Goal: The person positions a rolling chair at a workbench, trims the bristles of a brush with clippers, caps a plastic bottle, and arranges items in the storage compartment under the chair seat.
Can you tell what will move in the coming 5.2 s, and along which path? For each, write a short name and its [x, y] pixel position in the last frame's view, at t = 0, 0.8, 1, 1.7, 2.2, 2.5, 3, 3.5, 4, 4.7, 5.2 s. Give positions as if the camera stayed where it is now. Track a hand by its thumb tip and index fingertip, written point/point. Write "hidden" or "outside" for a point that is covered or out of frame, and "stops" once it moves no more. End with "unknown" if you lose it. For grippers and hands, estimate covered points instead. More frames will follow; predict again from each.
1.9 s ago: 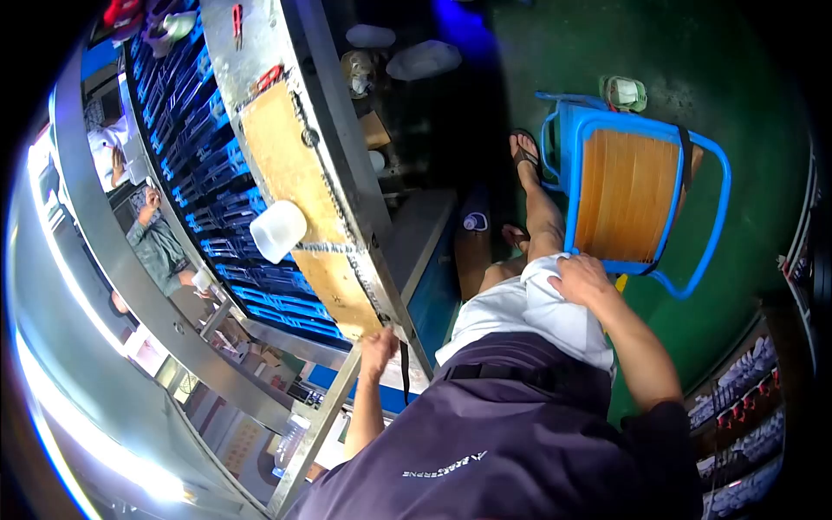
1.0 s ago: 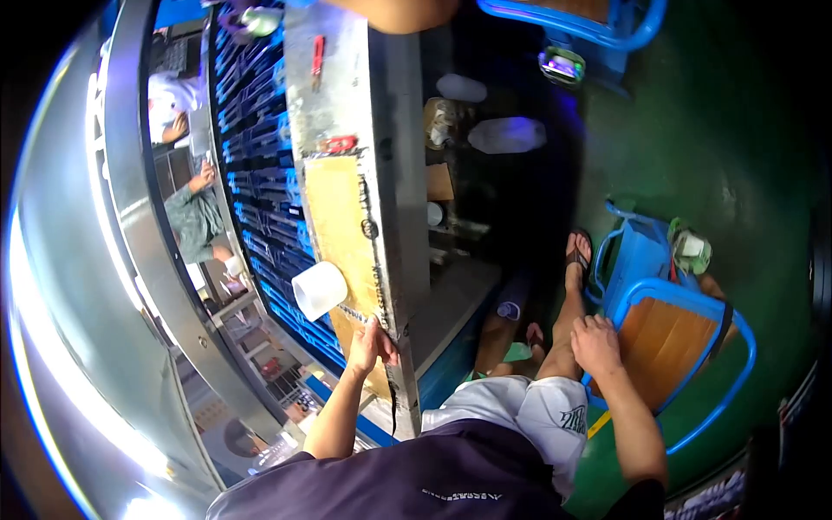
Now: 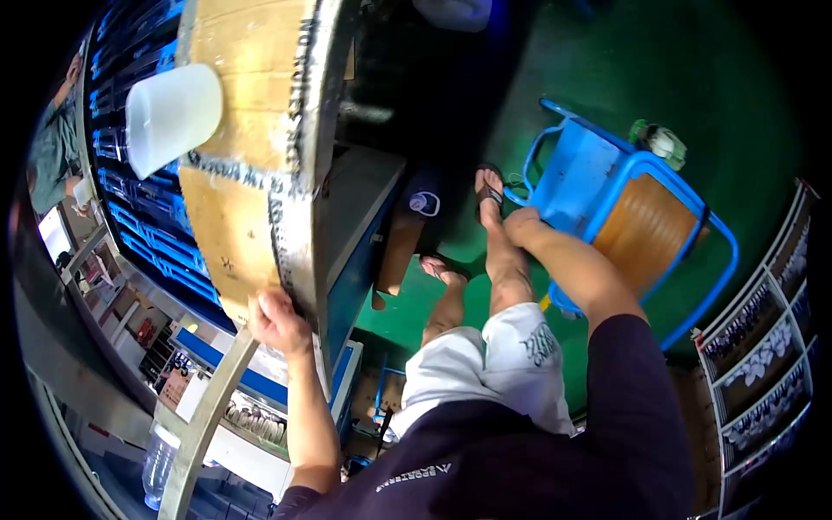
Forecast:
blue chair with wooden seat and storage box: [630, 227] [630, 227] [630, 227] [630, 227] [630, 227] [630, 227] [630, 227] [630, 227] [599, 265] [626, 283] [629, 282]
left hand: [262, 293]/[281, 306] [282, 290]/[286, 300] [285, 289]/[285, 293] [291, 299]/[287, 289] [270, 327]/[268, 324] [264, 329]/[260, 322] [269, 327]/[261, 326] [262, 329]/[259, 327] [261, 322]/[255, 316] [541, 320]/[537, 310] [548, 290]/[543, 290]
right hand: [513, 229]/[515, 224] [486, 252]/[486, 234] [484, 345]/[485, 328] [550, 379]/[545, 360] [547, 161]/[547, 158] [551, 154]/[550, 151] [569, 187]/[559, 185] [609, 194]/[606, 204] [584, 185]/[587, 169] [600, 206]/[606, 196] [597, 210]/[603, 197]

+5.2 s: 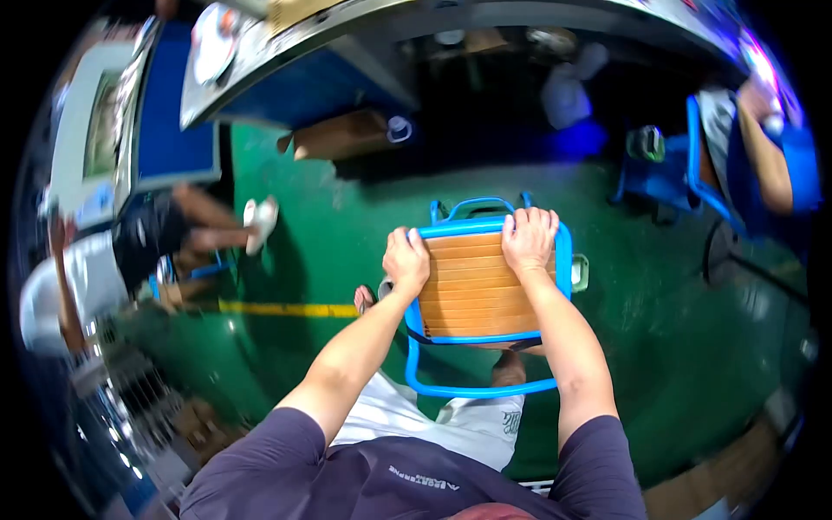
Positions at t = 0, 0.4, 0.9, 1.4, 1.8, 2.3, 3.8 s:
blue chair with wooden seat and storage box: [478, 283] [474, 283] [486, 279] [499, 271] [502, 266] [506, 259] hidden
left hand: [414, 231]/[407, 232] [412, 233]/[403, 235] [412, 234]/[402, 234] [444, 225]/[407, 226] unknown
right hand: [507, 218]/[518, 219] [503, 223]/[520, 224] [504, 223]/[518, 222] [513, 200]/[514, 192] outside outside unknown

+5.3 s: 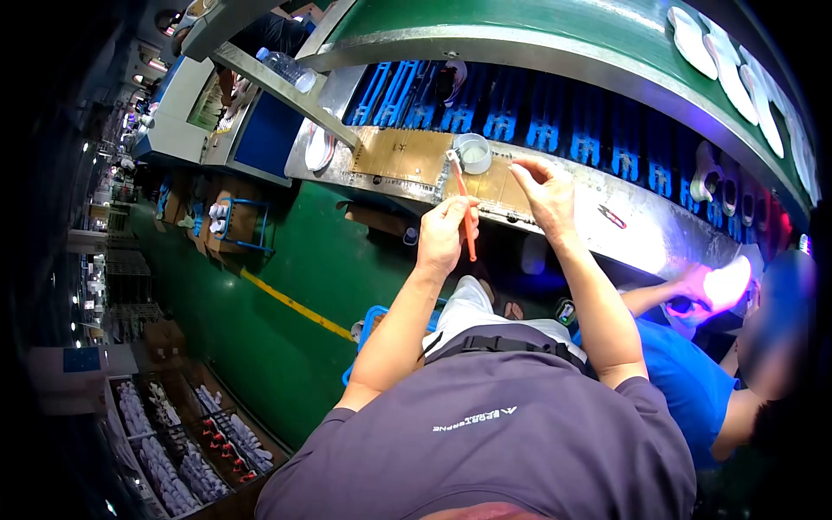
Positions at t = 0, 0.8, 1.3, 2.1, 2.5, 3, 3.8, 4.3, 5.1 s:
orange toothbrush: [463, 201] [418, 157] [403, 141] [398, 137] [402, 136] [386, 149] [374, 133] [378, 134] [363, 140]
red thread clippers: hidden [560, 192] [560, 197] [562, 206] hidden hidden [581, 207] [399, 123] [375, 129]
left hand: [462, 198]/[477, 202] [410, 160]/[424, 168] [395, 143]/[413, 149] [390, 138]/[411, 142] [395, 146]/[407, 148] [383, 153]/[396, 154] [369, 144]/[387, 143] [375, 143]/[390, 143] [361, 149]/[376, 150]
right hand: [514, 170]/[516, 163] [545, 191]/[553, 198] [538, 214]/[539, 215] [539, 215]/[544, 220] [536, 214]/[541, 218] [523, 205]/[530, 204] [569, 209]/[575, 212] [401, 129]/[405, 125] [372, 134]/[381, 133]

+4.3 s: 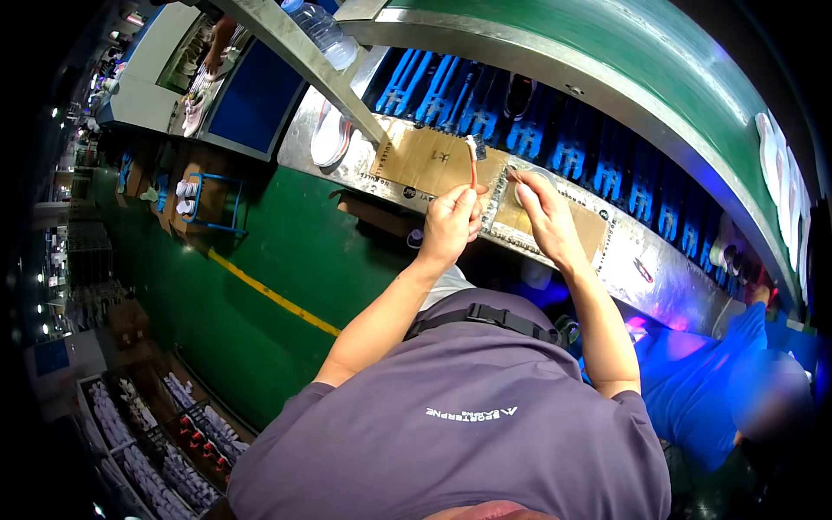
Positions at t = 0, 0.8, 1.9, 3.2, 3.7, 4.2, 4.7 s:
orange toothbrush: [474, 177] [441, 171] [439, 173] [439, 177] [477, 205] [491, 212] [496, 206]
red thread clippers: [515, 175] [464, 162] [460, 152] [576, 178] [575, 189] [579, 208] [581, 234]
left hand: [472, 191]/[488, 192] [441, 186]/[456, 188] [442, 184]/[441, 180] [436, 194]/[445, 196] [474, 213]/[479, 221] [488, 219]/[494, 225] [498, 212]/[505, 218]
right hand: [520, 188]/[517, 178] [459, 169]/[465, 164] [465, 163]/[472, 152] [574, 178]/[580, 182] [576, 192]/[579, 196] [583, 204]/[574, 215] [584, 233]/[575, 241]

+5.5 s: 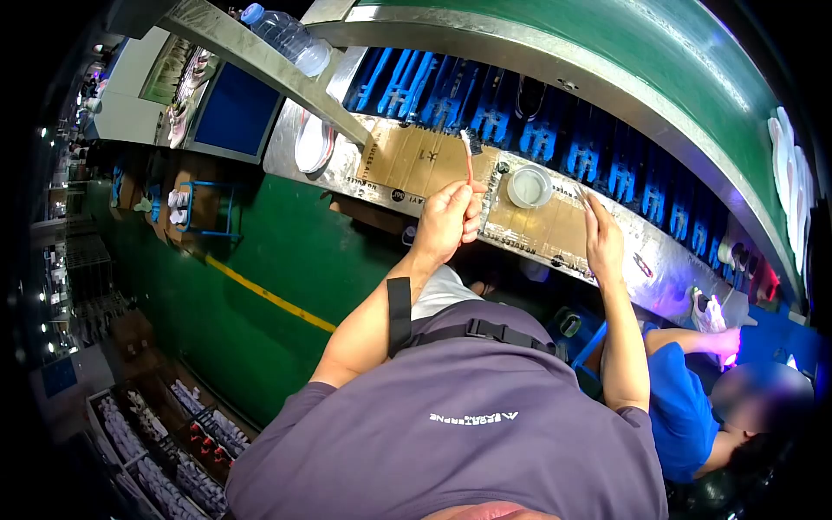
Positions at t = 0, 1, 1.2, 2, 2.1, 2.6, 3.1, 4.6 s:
orange toothbrush: [469, 169] [473, 169] [469, 169] [470, 172] [470, 172] [469, 173] [461, 167] [454, 162]
red thread clippers: [582, 198] [494, 150] [492, 150] [485, 140] [483, 138] [481, 136] [495, 130] [493, 129]
left hand: [467, 187]/[484, 191] [470, 188]/[488, 194] [470, 188]/[484, 191] [470, 194]/[478, 193] [470, 194]/[476, 192] [466, 190]/[469, 187] [457, 186]/[468, 190] [450, 182]/[463, 188]
right hand: [590, 212]/[590, 194] [505, 165]/[501, 143] [499, 162]/[497, 142] [497, 160]/[499, 135] [495, 159]/[497, 134] [496, 154]/[493, 136] [506, 148]/[505, 131] [503, 148]/[502, 130]

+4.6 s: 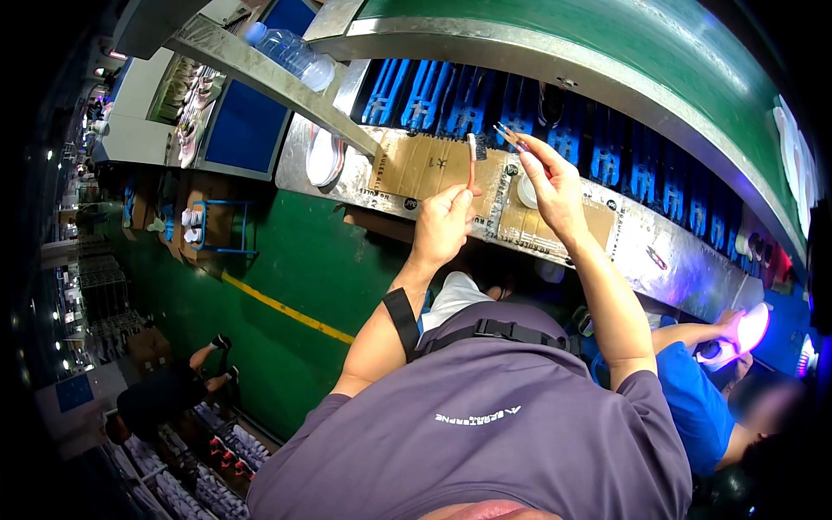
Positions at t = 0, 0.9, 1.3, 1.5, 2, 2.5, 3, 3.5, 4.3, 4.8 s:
orange toothbrush: [472, 172] [480, 172] [469, 176] [472, 181] [479, 179] [480, 176] [440, 183] [355, 224] [283, 256] [270, 287]
red thread clippers: [510, 136] [496, 142] [519, 130] [581, 160] [608, 219] [604, 213] [600, 229] [590, 236] hidden hidden
left hand: [469, 193]/[482, 198] [475, 193]/[480, 193] [463, 188]/[479, 197] [464, 188]/[484, 197] [462, 186]/[483, 197] [470, 194]/[483, 194] [430, 198]/[438, 195] [360, 233]/[365, 235] [295, 275]/[298, 272] [287, 307]/[294, 303]
right hand: [521, 155]/[519, 137] [507, 157]/[503, 141] [531, 151]/[525, 137] [584, 170]/[581, 162] [606, 236]/[614, 222] [595, 224]/[594, 227] [595, 232]/[594, 233] [589, 229]/[604, 250] unknown

